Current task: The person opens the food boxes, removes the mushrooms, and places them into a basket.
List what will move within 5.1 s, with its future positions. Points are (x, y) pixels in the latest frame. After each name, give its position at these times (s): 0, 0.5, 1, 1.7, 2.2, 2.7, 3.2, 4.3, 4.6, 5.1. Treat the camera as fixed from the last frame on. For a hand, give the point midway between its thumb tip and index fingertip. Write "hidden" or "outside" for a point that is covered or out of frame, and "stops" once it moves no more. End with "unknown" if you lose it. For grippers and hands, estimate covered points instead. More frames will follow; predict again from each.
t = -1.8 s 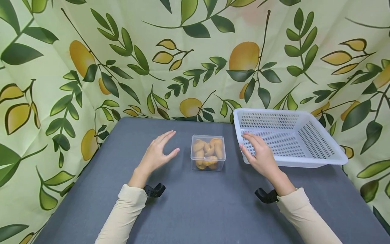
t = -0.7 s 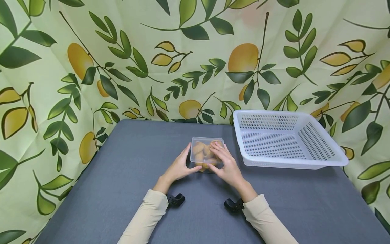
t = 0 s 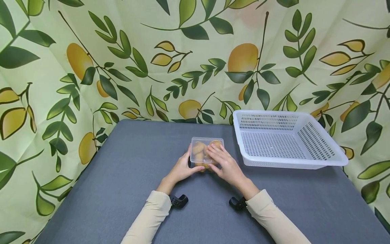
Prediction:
right hand: (209, 160) (207, 160) (209, 160) (210, 160) (210, 160) (211, 158) (210, 156) (225, 166) (224, 166) (224, 162)

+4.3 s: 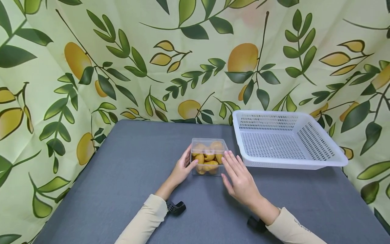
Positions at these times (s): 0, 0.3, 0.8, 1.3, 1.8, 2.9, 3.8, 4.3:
right hand: (225, 167) (224, 167) (224, 163) (224, 157) (224, 148) (223, 130) (221, 125) (220, 124)

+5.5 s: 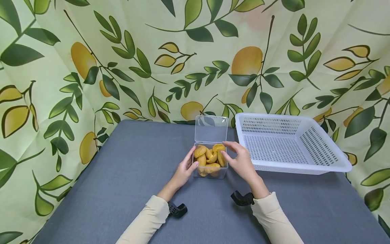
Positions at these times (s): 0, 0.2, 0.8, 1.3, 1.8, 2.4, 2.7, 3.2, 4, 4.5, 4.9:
yellow-brown mushroom: (220, 152) (220, 152) (220, 152) (220, 153) (220, 151) (222, 151) (223, 151) (224, 150) (229, 144) (244, 139) (255, 138)
right hand: (224, 149) (225, 153) (222, 159) (223, 162) (225, 158) (227, 156) (228, 156) (231, 154) (238, 148) (254, 142) (266, 142)

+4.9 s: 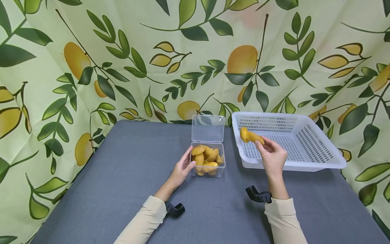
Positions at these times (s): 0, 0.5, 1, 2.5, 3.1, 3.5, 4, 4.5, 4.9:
yellow-brown mushroom: (251, 137) (249, 155) stops
right hand: (262, 140) (264, 140) (247, 143) (218, 151) (216, 154) (215, 155) (217, 154) (222, 153) (225, 151)

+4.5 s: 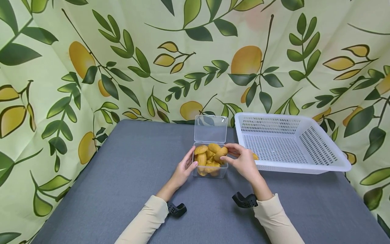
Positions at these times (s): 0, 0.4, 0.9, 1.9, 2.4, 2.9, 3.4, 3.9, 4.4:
yellow-brown mushroom: (218, 152) (220, 150) (226, 146) (247, 140) (258, 141) (252, 148) stops
right hand: (225, 154) (228, 152) (234, 149) (256, 143) (267, 144) (268, 146) (261, 148) (249, 148) (232, 151)

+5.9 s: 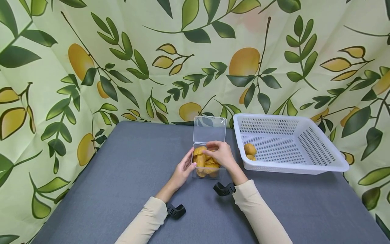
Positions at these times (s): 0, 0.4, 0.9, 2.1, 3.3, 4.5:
yellow-brown mushroom: (200, 156) (201, 156) (201, 156) (218, 149) (251, 144) (265, 159)
right hand: (206, 149) (204, 149) (204, 150) (226, 141) (261, 138) (268, 141)

